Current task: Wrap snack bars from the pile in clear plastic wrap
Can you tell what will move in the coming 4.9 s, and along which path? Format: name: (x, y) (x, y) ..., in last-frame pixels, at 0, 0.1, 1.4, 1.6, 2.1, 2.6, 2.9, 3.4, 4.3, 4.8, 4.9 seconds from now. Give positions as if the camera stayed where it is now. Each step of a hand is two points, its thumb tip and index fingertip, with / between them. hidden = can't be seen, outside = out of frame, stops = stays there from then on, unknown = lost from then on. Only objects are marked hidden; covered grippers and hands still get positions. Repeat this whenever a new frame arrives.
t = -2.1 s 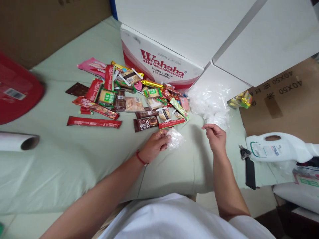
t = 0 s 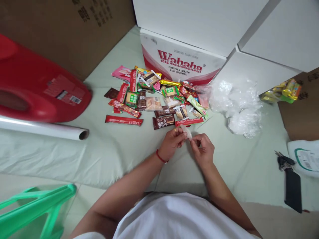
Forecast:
clear plastic wrap sheet: (186, 133) (186, 133) (192, 154) (190, 139) (193, 141) (191, 145) (190, 144) (197, 144) (195, 151) (184, 164) (181, 164)
left hand: (190, 133)/(185, 137) (189, 133)/(184, 137) (197, 149)/(191, 148) (195, 141)/(187, 141) (191, 137)/(186, 138) (188, 132)/(184, 138) (189, 133)/(184, 139) (187, 135)/(184, 137) (195, 148)/(186, 148) (157, 171)/(151, 170) (154, 170)/(148, 169)
right hand: (191, 140)/(191, 142) (189, 141)/(191, 141) (203, 137)/(202, 135) (216, 133)/(213, 135) (204, 139)/(204, 140) (208, 146)/(216, 138) (202, 139)/(199, 138) (216, 149)/(216, 146) (210, 155)/(209, 150) (213, 155)/(211, 154) (211, 156)/(210, 155)

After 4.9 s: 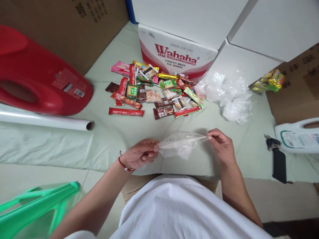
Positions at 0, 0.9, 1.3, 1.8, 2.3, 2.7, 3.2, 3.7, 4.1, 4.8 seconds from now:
clear plastic wrap sheet: (182, 144) (177, 139) (180, 155) (178, 153) (180, 148) (178, 147) (183, 147) (185, 147) (184, 145) (187, 147)
left hand: (159, 148)/(153, 150) (168, 141)/(159, 134) (152, 161)/(158, 146) (148, 151)/(139, 133) (157, 129)/(153, 129) (158, 119)/(155, 125) (164, 141)/(159, 143) (163, 139)/(158, 142) (161, 135)/(159, 137) (166, 153)/(162, 156)
right hand: (208, 136)/(207, 136) (192, 145)/(189, 143) (213, 136)/(212, 136) (205, 131)/(206, 134) (206, 133)/(208, 135) (206, 127)/(207, 129) (207, 125)/(207, 127) (209, 139)/(210, 135) (207, 142)/(208, 141) (211, 142)/(211, 144)

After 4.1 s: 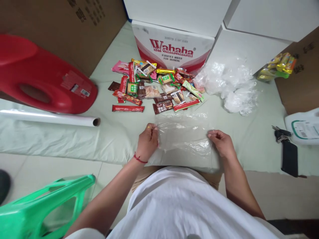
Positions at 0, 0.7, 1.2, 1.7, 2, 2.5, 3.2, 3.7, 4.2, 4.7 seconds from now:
clear plastic wrap sheet: (183, 138) (185, 139) (185, 142) (186, 144) (188, 147) (188, 147) (198, 159) (202, 170) (201, 162) (197, 161)
left hand: (160, 128)/(158, 131) (163, 145)/(161, 148) (158, 151)/(158, 158) (161, 162)/(160, 173) (175, 168)/(171, 174) (167, 170)/(163, 169) (169, 172)/(158, 171) (164, 156)/(156, 154) (166, 160)/(159, 156) (163, 161)/(156, 158)
right hand: (207, 134)/(208, 134) (210, 134)/(211, 136) (209, 139)/(210, 142) (211, 136)/(212, 138) (213, 134)/(214, 135) (213, 136)/(213, 137) (213, 138)/(213, 138) (228, 153)/(227, 145) unknown

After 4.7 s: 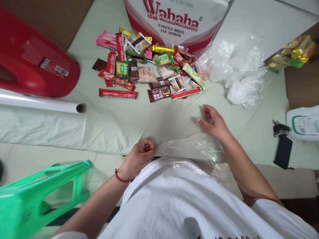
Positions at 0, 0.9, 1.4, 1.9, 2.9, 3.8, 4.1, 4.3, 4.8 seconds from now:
clear plastic wrap sheet: (194, 154) (179, 137) (172, 133) (163, 134) (163, 132) (161, 135) (161, 133) (160, 133) (156, 134)
left hand: (159, 153)/(151, 150) (145, 159)/(139, 153) (129, 166)/(122, 168) (94, 166)/(85, 163) (132, 146)/(128, 138) (126, 146)/(124, 132) (126, 146)/(125, 133) (127, 146)/(124, 132) (126, 146)/(114, 132)
right hand: (198, 119)/(203, 107) (169, 99)/(167, 99) (147, 100)/(141, 100) (139, 98)/(135, 99) (136, 97)/(136, 97) (146, 77)/(144, 80) unknown

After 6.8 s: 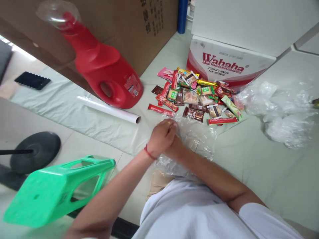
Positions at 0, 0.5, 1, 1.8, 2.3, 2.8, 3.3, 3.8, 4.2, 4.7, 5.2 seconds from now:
bunch of red snack bars: (223, 121) (223, 121) (223, 121) (241, 104) (236, 101) (232, 86) (225, 87) (221, 90) (264, 65) (188, 143) (179, 145)
left hand: (173, 126)/(178, 126) (177, 131)/(180, 121) (177, 139)/(181, 128) (175, 134)/(180, 124) (175, 134)/(179, 124) (175, 134)/(179, 124) (175, 134)/(179, 123) (175, 133)/(179, 123) (178, 133)/(182, 123) (174, 134)/(179, 124) (168, 128)/(176, 125)
right hand: (155, 142)/(151, 133) (196, 180)/(185, 169) (224, 158)/(216, 148) (235, 109)/(240, 110) (235, 106)/(237, 107) (228, 88)/(232, 87) (221, 98)/(226, 91) (222, 100)/(221, 91) (248, 74)/(247, 73) (191, 151)/(189, 142) (182, 152)/(181, 143)

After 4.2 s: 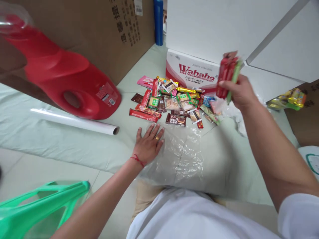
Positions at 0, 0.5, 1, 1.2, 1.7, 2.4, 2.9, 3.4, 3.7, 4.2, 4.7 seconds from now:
clear plastic wrap sheet: (173, 156) (173, 156) (173, 156) (173, 156) (172, 155) (171, 157) (171, 157) (171, 157) (171, 157) (169, 154) (170, 144)
bunch of red snack bars: (228, 76) (173, 149) (164, 152) (165, 150) (170, 149) (164, 148) (167, 150) (172, 151) stops
left hand: (163, 140)/(166, 129) (158, 142)/(163, 131) (151, 136)/(160, 132) (154, 138)/(161, 133) (156, 140)/(162, 133) (151, 137)/(160, 132) (154, 138)/(161, 133) (144, 155)/(147, 141) (142, 183)/(151, 177) (135, 165)/(138, 166) (137, 136)/(133, 137)
right hand: (217, 83)/(217, 82) (176, 157)/(174, 148) (167, 160)/(166, 150) (166, 160)/(164, 144) (209, 142)/(206, 141) (164, 158)/(162, 143) (164, 160)/(166, 143) (199, 200)/(192, 191) (197, 189)/(191, 186) (203, 170)/(200, 170) (199, 144)/(203, 152)

